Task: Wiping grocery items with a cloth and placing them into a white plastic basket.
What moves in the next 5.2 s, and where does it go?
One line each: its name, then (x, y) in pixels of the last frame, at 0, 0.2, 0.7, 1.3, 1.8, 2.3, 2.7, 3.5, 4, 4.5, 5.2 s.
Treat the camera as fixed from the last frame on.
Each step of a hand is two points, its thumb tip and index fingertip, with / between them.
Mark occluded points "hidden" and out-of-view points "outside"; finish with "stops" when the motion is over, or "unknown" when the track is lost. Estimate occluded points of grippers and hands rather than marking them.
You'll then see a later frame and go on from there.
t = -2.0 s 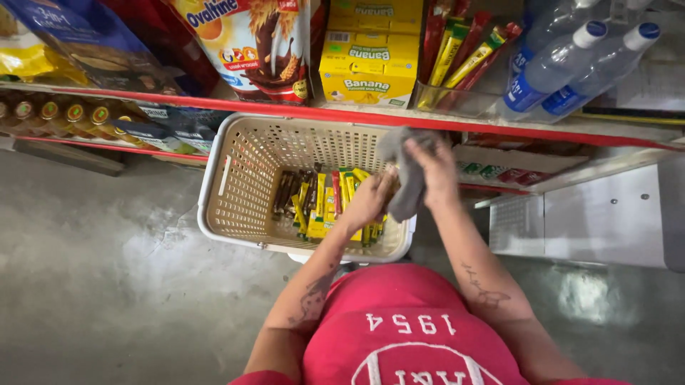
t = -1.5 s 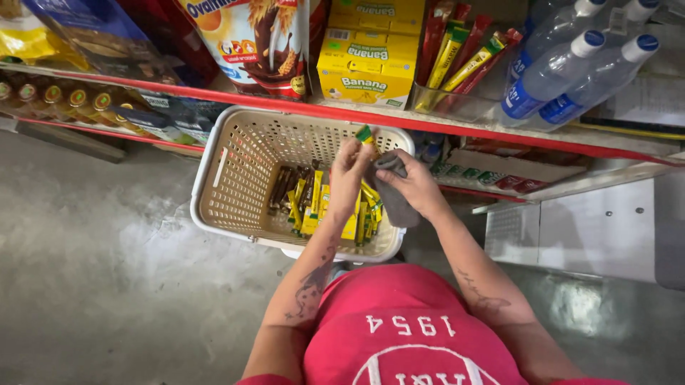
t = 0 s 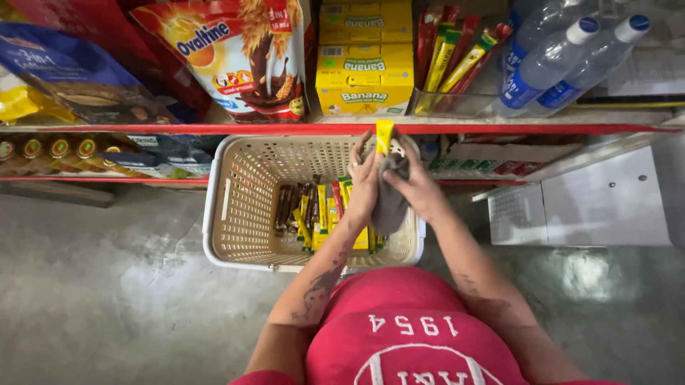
gray cloth: (390, 198) (405, 194) (445, 166) (436, 162) (424, 167) (500, 62) (488, 94) (358, 229) (349, 221) (355, 174) (340, 202)
yellow stick sachet with green tip: (383, 144) (370, 155) (416, 174) (416, 160) (408, 123) (493, 33) hidden hidden hidden hidden hidden
yellow stick sachet with green tip: hidden hidden hidden hidden hidden hidden hidden hidden (359, 195) (333, 169) (338, 167)
left hand: (382, 154)/(386, 137) (383, 149)/(384, 148) (411, 187)/(409, 180) (421, 168)/(421, 172) (414, 135)/(410, 124) (491, 40)/(491, 23) (454, 61)/(457, 61) (338, 222)/(336, 224) (353, 215)/(350, 205) (330, 190)/(327, 192) (336, 196)/(335, 194)
right hand: (376, 169)/(398, 133) (387, 191)/(387, 174) (430, 156)/(436, 140) (433, 135)/(450, 116) (411, 186)/(408, 158) (488, 55)/(502, 35) (485, 79)/(493, 79) (351, 230)/(353, 208) (337, 199)/(344, 200) (362, 148)/(360, 153) (326, 182)/(331, 177)

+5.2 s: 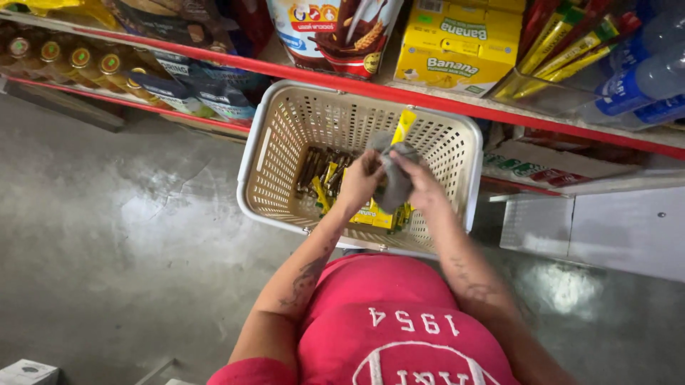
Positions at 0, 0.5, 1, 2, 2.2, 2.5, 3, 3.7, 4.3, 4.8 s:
gray cloth: (394, 174) (417, 178) (461, 190) (498, 156) (497, 153) (477, 151) (458, 177) (479, 148) (459, 160) (484, 152)
yellow stick sachet with green tip: (399, 136) (425, 141) (455, 139) (472, 141) (475, 150) (462, 144) (453, 127) (449, 116) (448, 121) (481, 131)
left hand: (390, 167)/(389, 165) (400, 174)/(400, 174) (473, 137)/(457, 138) (474, 155)/(465, 147) (478, 159)/(467, 160) (465, 152)/(457, 152) (452, 118)/(451, 115) (457, 122)/(448, 100) (445, 125)/(452, 108) (474, 144)/(464, 115)
right hand: (386, 150)/(386, 146) (411, 156)/(418, 152) (441, 176)/(447, 151) (477, 144)/(488, 123) (483, 125)/(494, 116) (468, 132)/(477, 119) (431, 179)/(434, 152) (463, 169)/(464, 152) (461, 153)/(465, 126) (472, 125)/(481, 120)

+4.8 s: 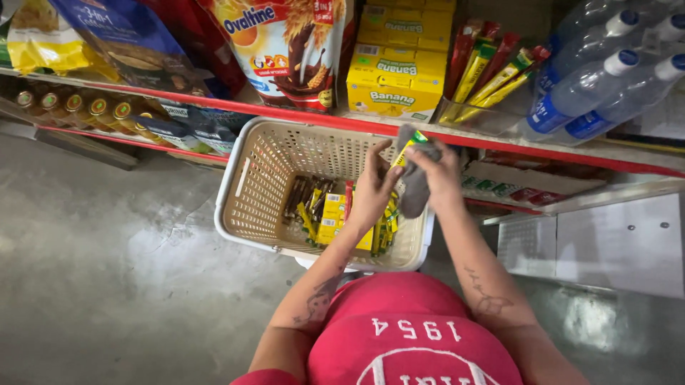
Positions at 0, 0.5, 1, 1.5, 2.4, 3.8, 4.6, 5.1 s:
gray cloth: (414, 174) (407, 173) (402, 182) (439, 169) (433, 176) (526, 122) (506, 105) (509, 106)
yellow stick sachet with green tip: (405, 156) (395, 164) (360, 140) (420, 167) (411, 144) (516, 79) hidden hidden
left hand: (400, 168)/(390, 143) (394, 173)/(394, 169) (362, 139)/(360, 135) (421, 180)/(413, 191) (429, 157)/(424, 139) (491, 83)/(498, 79) (462, 84)/(487, 46) (480, 86)/(474, 22)
right hand: (400, 151)/(410, 147) (411, 133)/(411, 146) (383, 176)/(395, 152) (425, 157)/(434, 155) (415, 174)/(418, 151) (526, 66)/(541, 65) (500, 67)/(512, 55) (464, 91)/(505, 44)

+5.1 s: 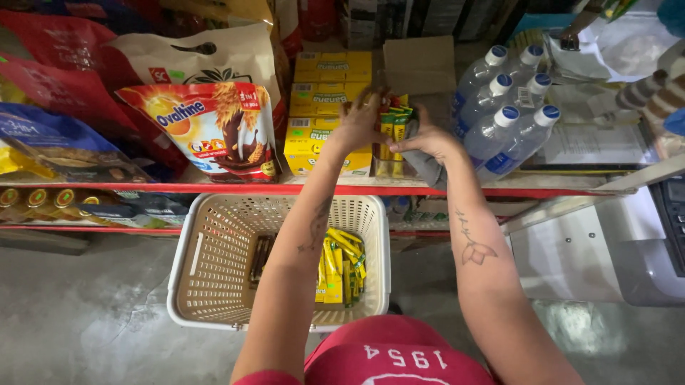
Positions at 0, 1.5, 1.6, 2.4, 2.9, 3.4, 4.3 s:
gray cloth: (425, 160) (415, 121) (413, 118) (345, 236) (341, 284) (325, 278) (334, 241)
bunch of red and yellow sachets in a clear holder: (394, 134) (399, 81) (396, 82) hidden hidden hidden (400, 89)
left hand: (396, 146)/(379, 92) (393, 79)/(396, 48) (390, 77)/(387, 46) (326, 229)/(326, 232) (324, 269)/(324, 270) (320, 252)/(320, 252) (312, 243)/(304, 238)
right hand: (381, 154)/(411, 107) (393, 96)/(404, 56) (393, 97)/(403, 53) (321, 227)/(315, 207) (330, 260)/(338, 253) (312, 265)/(313, 249) (339, 218)/(331, 217)

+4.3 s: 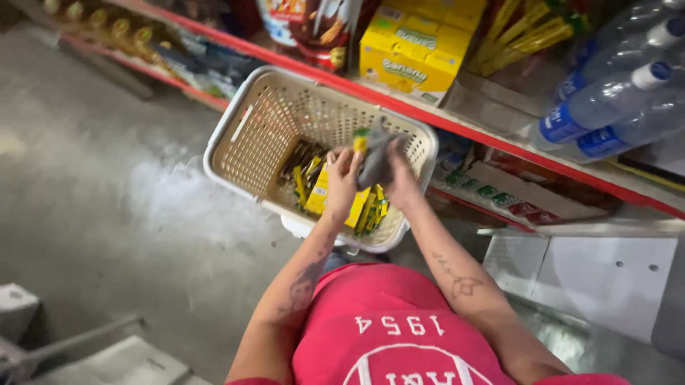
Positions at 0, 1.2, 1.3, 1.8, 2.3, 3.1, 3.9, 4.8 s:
gray cloth: (377, 158) (354, 111) (372, 100) (357, 105) (340, 124) (347, 113) (393, 141) (387, 107)
yellow stick sachet with green tip: (360, 148) (373, 108) (361, 124) (372, 92) (351, 63) (349, 75) (369, 79) (390, 93)
left hand: (356, 149)/(348, 145) (348, 134)/(349, 121) (354, 134)/(355, 133) (348, 112)/(355, 115) (343, 76)/(351, 72) (347, 73)/(370, 82) (380, 76)/(397, 67) (386, 90)/(390, 87)
right hand: (393, 134)/(382, 135) (333, 93)/(365, 78) (354, 83)/(380, 76) (350, 81)/(365, 83) (326, 116)/(344, 85) (320, 126)/(342, 80) (381, 119)/(390, 112) (392, 81)/(396, 60)

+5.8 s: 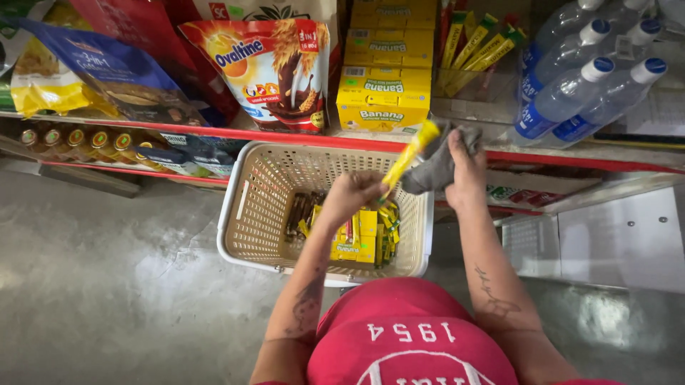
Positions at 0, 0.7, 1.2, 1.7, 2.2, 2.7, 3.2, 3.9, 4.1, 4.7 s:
gray cloth: (437, 163) (451, 145) (403, 191) (455, 173) (431, 165) (411, 188) (454, 169) (504, 99) (507, 51) (517, 38)
yellow stick sachet with green tip: (407, 158) (418, 167) (383, 163) (405, 163) (425, 158) (390, 166) (417, 191) (475, 90) (478, 60) hidden
left hand: (390, 189)/(389, 184) (400, 187)/(401, 181) (396, 160)/(387, 150) (370, 162)/(370, 166) (404, 195)/(400, 191) (395, 173)/(384, 156) (390, 201)/(398, 189) (461, 99)/(464, 71) (486, 37)/(501, 4) (495, 58)/(488, 55)
right hand: (446, 122)/(449, 130) (456, 129)/(465, 121) (384, 191)/(391, 170) (429, 167)/(442, 147) (412, 142)/(436, 143) (392, 196)/(400, 182) (425, 175)/(437, 151) (470, 88)/(497, 65) (496, 44)/(509, 13) (514, 32)/(528, 15)

